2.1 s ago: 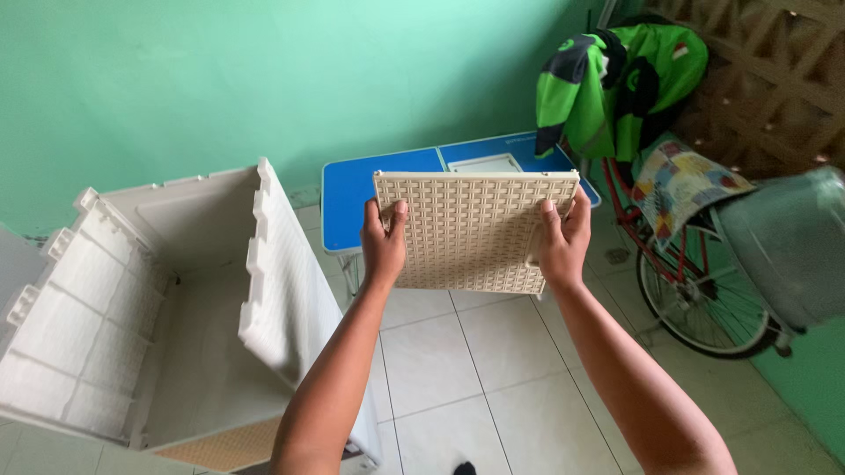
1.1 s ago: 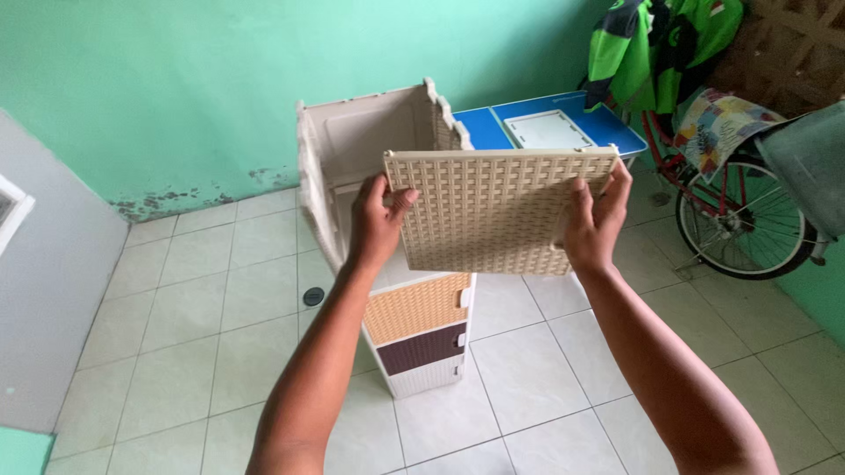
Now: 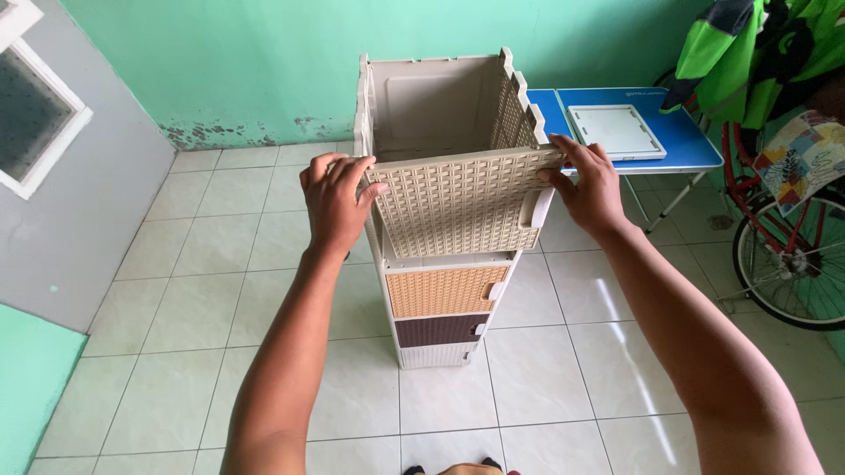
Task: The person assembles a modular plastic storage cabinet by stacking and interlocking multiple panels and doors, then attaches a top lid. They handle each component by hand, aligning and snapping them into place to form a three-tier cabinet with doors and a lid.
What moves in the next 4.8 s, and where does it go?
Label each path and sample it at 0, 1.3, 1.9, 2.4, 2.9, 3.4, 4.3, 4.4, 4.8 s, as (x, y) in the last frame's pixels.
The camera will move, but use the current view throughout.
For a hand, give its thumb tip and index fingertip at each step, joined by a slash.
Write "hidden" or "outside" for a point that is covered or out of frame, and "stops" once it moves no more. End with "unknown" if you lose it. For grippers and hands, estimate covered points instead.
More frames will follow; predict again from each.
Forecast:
beige woven-pattern door panel: (459, 206) (456, 214) (456, 216) (451, 221) (456, 225) (458, 234) (458, 234) (458, 234) hidden
left hand: (387, 187)/(371, 159) (381, 180)/(375, 167) (384, 182)/(373, 180) (374, 181)/(379, 168) (372, 184)/(378, 176) (389, 180)/(383, 165) (683, 227)/(684, 206) (698, 215)/(698, 195) (764, 144)/(763, 124)
right hand: (544, 177)/(554, 135) (534, 190)/(540, 160) (531, 190)/(538, 160) (526, 195)/(533, 156) (533, 192)/(533, 163) (528, 198)/(544, 160) (813, 268)/outside (832, 263)/outside (844, 192)/outside

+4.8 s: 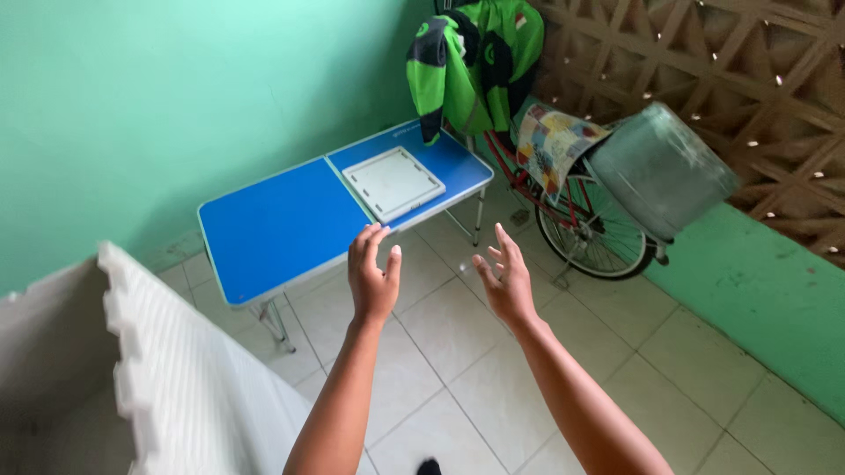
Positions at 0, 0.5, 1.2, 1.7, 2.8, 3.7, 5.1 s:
off-white plastic cabinet lid: (392, 183) (392, 183) (392, 183) (389, 213) (348, 132) (436, 135) (241, 239)
left hand: (393, 249)/(384, 231) (423, 171)/(417, 156) (368, 178)/(353, 163) (372, 228)/(357, 219) (327, 163)/(295, 150) (388, 175)/(368, 141) (103, 418)/(61, 350)
right hand: (474, 263)/(499, 225) (490, 172)/(508, 146) (418, 164)/(424, 146) (421, 213)/(430, 200) (401, 135)/(406, 132) (507, 174)/(507, 168) (372, 300)/(368, 287)

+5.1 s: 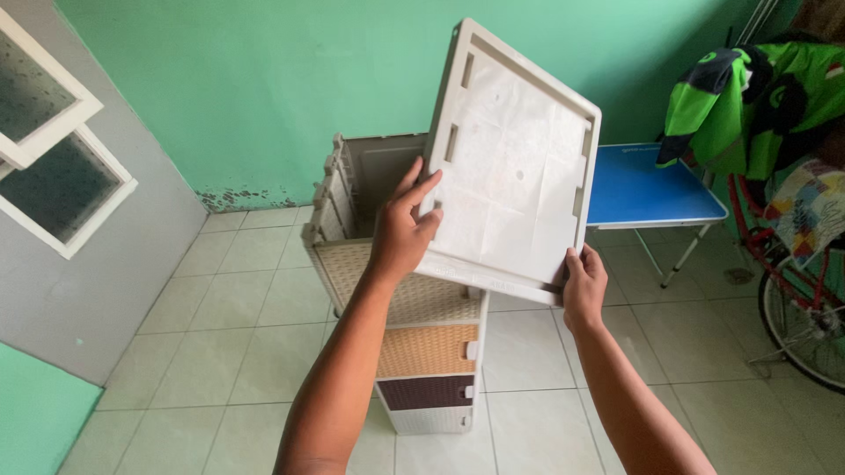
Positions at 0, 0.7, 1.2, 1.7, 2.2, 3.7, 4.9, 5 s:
off-white plastic cabinet lid: (512, 169) (401, 138) (378, 112) (381, 122) (379, 124) (378, 119) stops
left hand: (436, 217)/(437, 177) (315, 178)/(317, 145) (291, 123)/(303, 98) (295, 124)/(307, 103) (291, 128)/(299, 104) (289, 119)/(292, 99) (281, 109)/(288, 93) (282, 107)/(289, 91)
right hand: (572, 254)/(570, 246) (505, 191)/(514, 164) (475, 93)/(461, 102) (480, 86)/(463, 108) (484, 80)/(461, 116) (495, 65)/(466, 105) (493, 61)/(487, 91) (495, 61)/(481, 96)

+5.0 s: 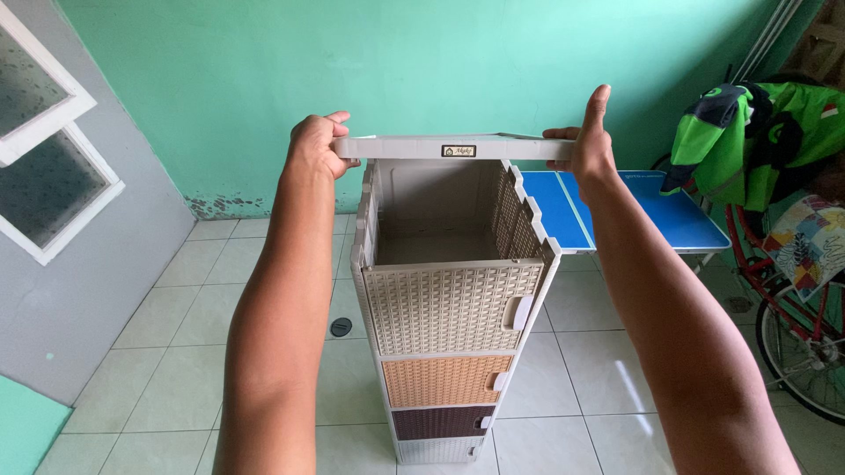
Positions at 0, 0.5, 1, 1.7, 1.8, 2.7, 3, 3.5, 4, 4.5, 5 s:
off-white plastic cabinet lid: (452, 144) (446, 149) (446, 150) (447, 146) (446, 146) (442, 191) (439, 196) (438, 195) (439, 201) stops
left hand: (340, 131)/(346, 112) (339, 147)/(344, 129) (341, 149)/(345, 130) (335, 138)/(342, 127) (331, 136)/(340, 127) (359, 220)/(356, 197) (360, 230)/(360, 205) (359, 232)/(361, 205) (359, 236)/(363, 213) (365, 239)/(362, 217) (386, 203)/(361, 187)
right hand: (605, 97)/(561, 127) (595, 91)/(542, 134) (595, 104)/(540, 142) (604, 106)/(542, 143) (605, 106)/(542, 143) (568, 199)/(530, 202) (561, 201)/(529, 206) (536, 218)/(529, 206) (536, 227)/(537, 211) (533, 233)/(530, 211) (505, 229)/(502, 210)

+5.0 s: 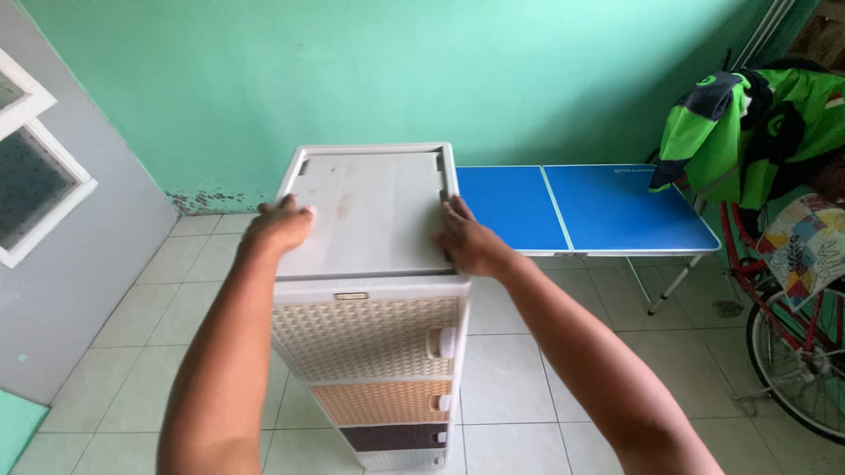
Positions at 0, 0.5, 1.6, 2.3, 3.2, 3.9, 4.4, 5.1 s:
off-white plastic cabinet lid: (370, 212) (376, 207) (340, 226) (347, 223) (334, 193) (405, 154) (449, 152) (449, 152)
left hand: (308, 208)/(287, 189) (323, 203)/(298, 185) (434, 172)/(381, 168) (386, 199)/(347, 190) (291, 206)/(268, 173) (324, 154)/(328, 136) (358, 163)/(361, 146) (439, 165)/(442, 147)
right hand: (434, 239)/(438, 217) (457, 184)/(448, 170) (415, 156)/(399, 158) (419, 163)/(403, 158) (356, 211)/(370, 185) (424, 178)/(436, 154) (480, 163)/(494, 147) (566, 245)/(602, 214)

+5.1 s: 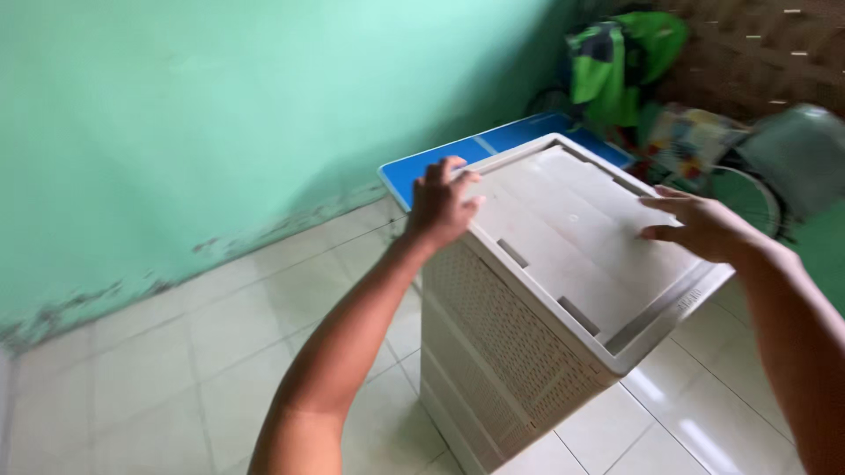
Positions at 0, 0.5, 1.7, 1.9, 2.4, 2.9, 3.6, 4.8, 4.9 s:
off-white plastic cabinet lid: (582, 234) (667, 223) (688, 245) (706, 235) (718, 253) (660, 231) (654, 213) (619, 182) (619, 182)
left hand: (479, 201)/(473, 180) (553, 182)/(543, 182) (583, 201)/(589, 185) (603, 203)/(611, 180) (594, 202)/(616, 186) (634, 189)/(659, 175) (672, 205)/(698, 200) (667, 359)/(713, 344) (693, 360)/(738, 340)
right hand: (638, 236)/(639, 199) (564, 281)/(586, 216) (740, 307)/(808, 322) (789, 325)/outside outside (683, 272)/(727, 299) (571, 206)/(628, 229) (670, 376)/(727, 391) (687, 376)/(740, 390)

